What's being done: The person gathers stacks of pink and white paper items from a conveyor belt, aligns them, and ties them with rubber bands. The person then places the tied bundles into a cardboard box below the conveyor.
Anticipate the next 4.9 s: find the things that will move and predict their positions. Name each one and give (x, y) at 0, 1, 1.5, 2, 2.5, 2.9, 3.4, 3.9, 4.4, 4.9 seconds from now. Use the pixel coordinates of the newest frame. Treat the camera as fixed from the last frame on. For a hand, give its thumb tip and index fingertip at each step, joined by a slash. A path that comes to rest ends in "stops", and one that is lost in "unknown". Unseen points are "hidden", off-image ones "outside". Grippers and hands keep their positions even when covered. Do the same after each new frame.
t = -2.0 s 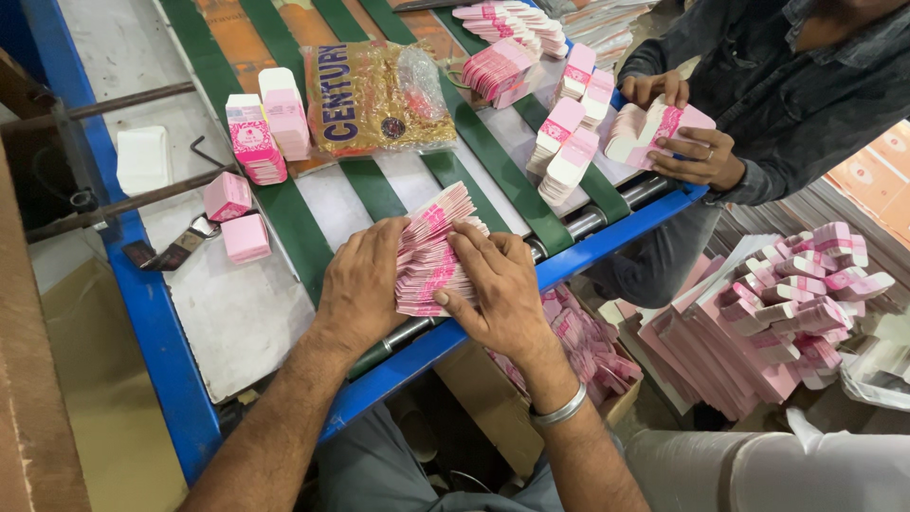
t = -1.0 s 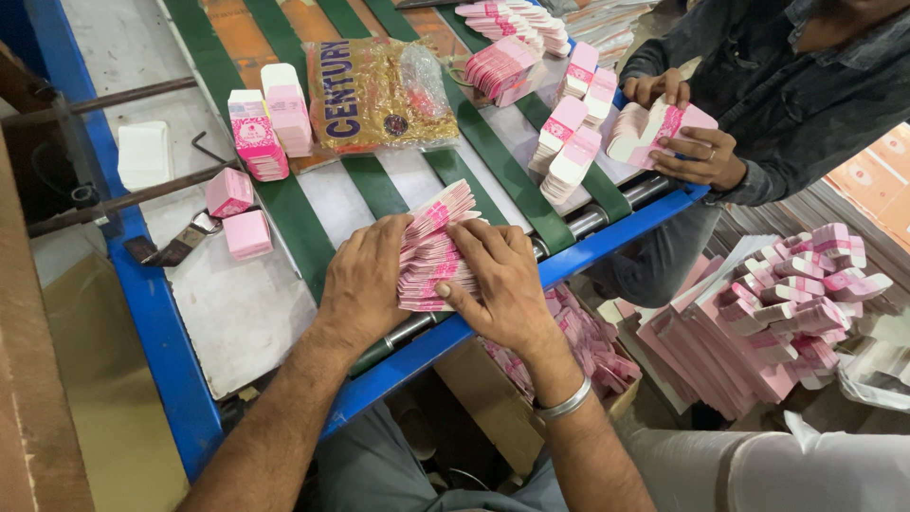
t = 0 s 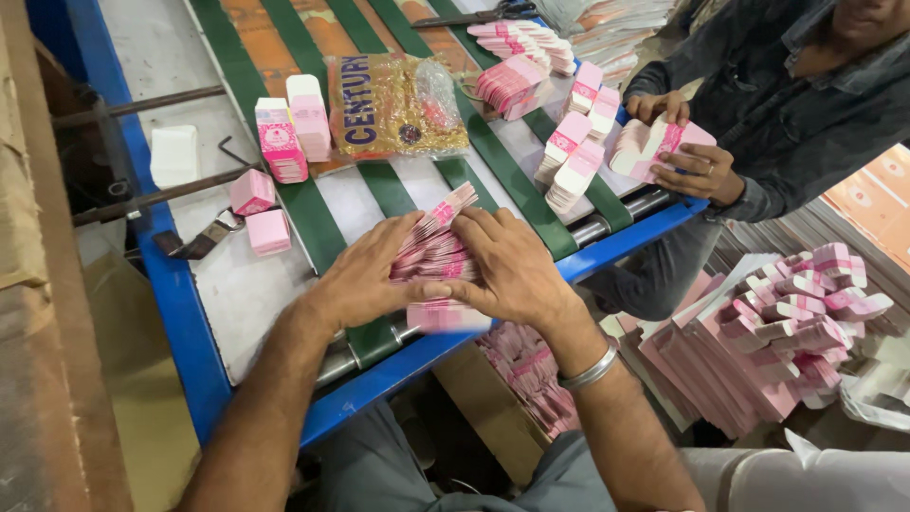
thick stack of pink and white flat cartons: (438, 273) (440, 293) (434, 286) (423, 254) (458, 228) (411, 249) (446, 242) (446, 248) (442, 259) (473, 224)
small loose bunch of pink and white flat cartons: hidden (442, 203) (430, 182) (424, 182) (380, 214) (362, 230) (322, 246) stops
left hand: (437, 294)/(415, 210) (431, 223)/(418, 214) (417, 196)/(397, 178) (414, 199)/(394, 185) (366, 226)/(347, 212) (391, 286)/(373, 190) (430, 283)/(425, 215) (423, 290)/(395, 186) (433, 300)/(401, 199) (462, 263)/(439, 184)
right hand: (438, 293)/(456, 219) (457, 365)/(465, 239) (464, 324)/(453, 246) (453, 278)/(425, 224) (486, 252)/(476, 214) (440, 268)/(405, 215) (465, 267)/(477, 190) (475, 271)/(468, 199) (462, 285)/(462, 225) (485, 255)/(494, 173)

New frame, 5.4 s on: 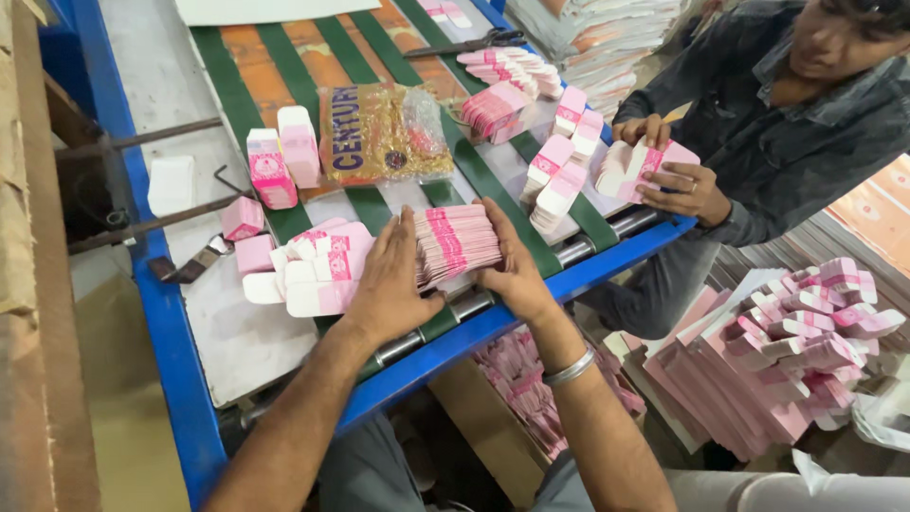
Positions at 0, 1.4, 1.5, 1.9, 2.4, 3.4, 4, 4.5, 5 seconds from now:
thick stack of pink and white flat cartons: (455, 242) (450, 243) (451, 247) (456, 251) (470, 250) (339, 244) (343, 232) (352, 238) (355, 237)
left hand: (439, 299)/(403, 207) (443, 279)/(414, 235) (444, 284)/(413, 239) (464, 299)/(416, 206) (463, 284)/(448, 225) (378, 275)/(336, 222) (379, 263)/(342, 213) (386, 269)/(348, 220) (385, 267)/(350, 221)
right hand: (476, 277)/(484, 201) (466, 265)/(471, 218) (465, 266)/(468, 224) (470, 270)/(472, 230) (468, 278)/(474, 230) (452, 155)/(449, 138) (458, 95)/(463, 100) (452, 96)/(457, 102) (466, 49)/(473, 52)

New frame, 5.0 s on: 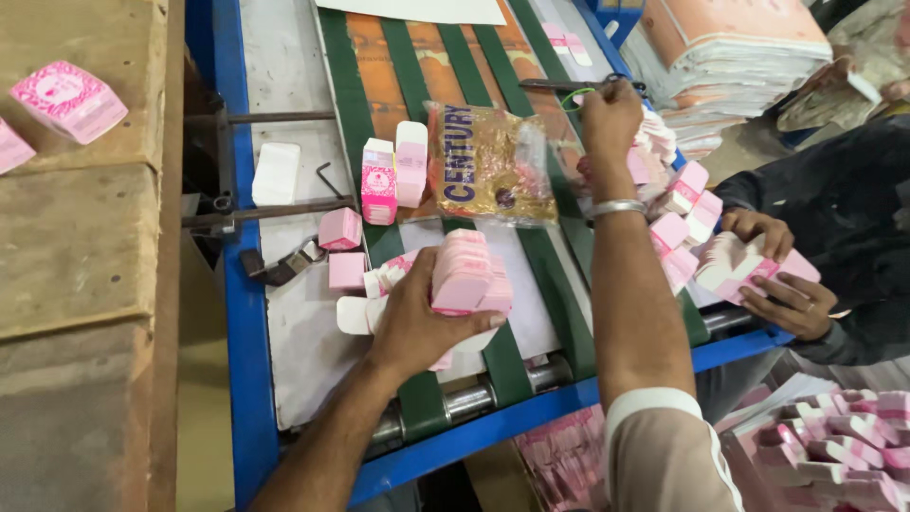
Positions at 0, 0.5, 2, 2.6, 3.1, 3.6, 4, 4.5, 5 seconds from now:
thick stack of pink and white flat cartons: (471, 280) (509, 350) (602, 510) (565, 502) (532, 448) (550, 470) outside outside outside
green rubber band: (574, 100) (586, 314) outside outside outside outside outside outside outside
left hand: (498, 320)/(465, 261) (525, 406)/(520, 302) outside/(607, 478) outside/(564, 486) (536, 456)/(530, 408) (535, 452)/(549, 420) (532, 492)/(579, 475) outside outside
right hand: (589, 98)/(595, 101) (614, 315)/(613, 308) outside outside outside outside outside outside outside

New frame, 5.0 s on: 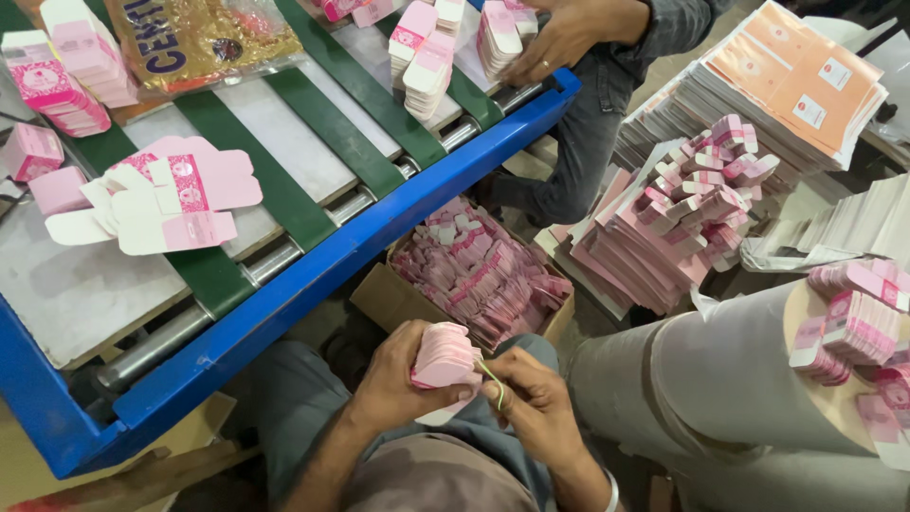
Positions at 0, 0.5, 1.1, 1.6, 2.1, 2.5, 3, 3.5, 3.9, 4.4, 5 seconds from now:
thick stack of pink and white flat cartons: (446, 368) (435, 353) (431, 354) (417, 375) (409, 405) (405, 402) (379, 384) (384, 331) (393, 329) (399, 348) (394, 389)
green rubber band: (492, 383) (461, 391) (448, 398) (441, 374) (424, 405) (425, 408) (406, 402) (389, 411) (398, 397) (455, 373) (455, 395)
left hand: (469, 393)/(449, 336) (452, 373)/(429, 322) (453, 376)/(424, 317) (433, 388)/(422, 346) (412, 417)/(419, 364) (422, 407)/(412, 372) (368, 385)/(376, 346) (375, 324)/(375, 304) (380, 310)/(387, 297) (364, 319)/(408, 309) (356, 371)/(423, 360)
right hand: (482, 389)/(471, 368) (455, 408)/(446, 389) (452, 428)/(438, 397) (446, 435)/(425, 388) (428, 454)/(432, 385) (402, 460)/(421, 380) (426, 431)/(425, 382) (392, 490)/(376, 437) (404, 456)/(397, 418) (458, 381)/(454, 381) (515, 405)/(468, 387)

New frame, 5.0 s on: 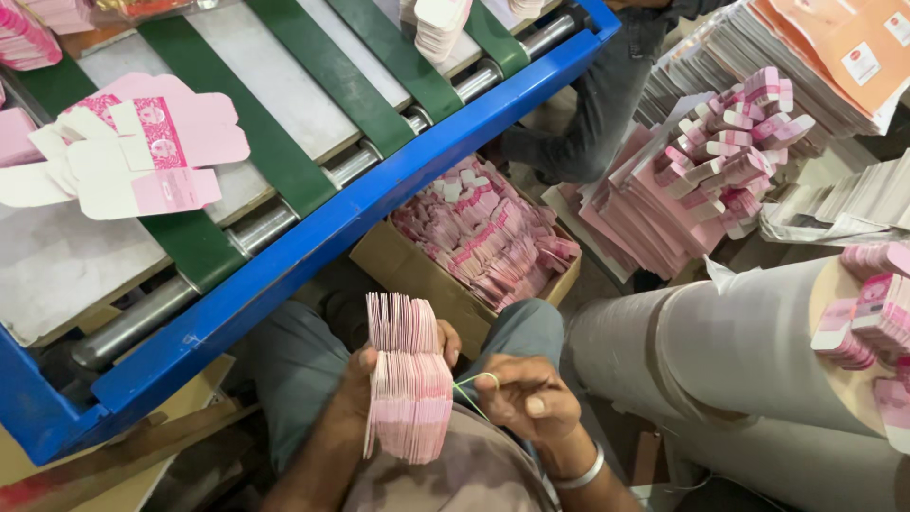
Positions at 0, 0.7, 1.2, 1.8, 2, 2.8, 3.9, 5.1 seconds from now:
thick stack of pink and white flat cartons: (408, 377) (438, 386) (454, 383) (456, 377) (457, 376) (465, 329) (442, 368) (439, 385)
green rubber band: (473, 385) (483, 379) (487, 391) (475, 391) (475, 385) (477, 363) stops
left hand: (367, 356)/(439, 345) (448, 407)/(464, 351) (478, 397)/(461, 342) (478, 403)/(450, 337) (472, 384)/(449, 336) (468, 323)/(455, 294) (454, 363)/(450, 329) (456, 390)/(451, 344)
right hand: (538, 401)/(487, 378) (542, 403)/(483, 377) (494, 406)/(486, 390) (490, 419)/(481, 394) (477, 445)/(472, 401) (474, 411)/(482, 371) (499, 381)/(496, 360) (473, 380)/(496, 339)

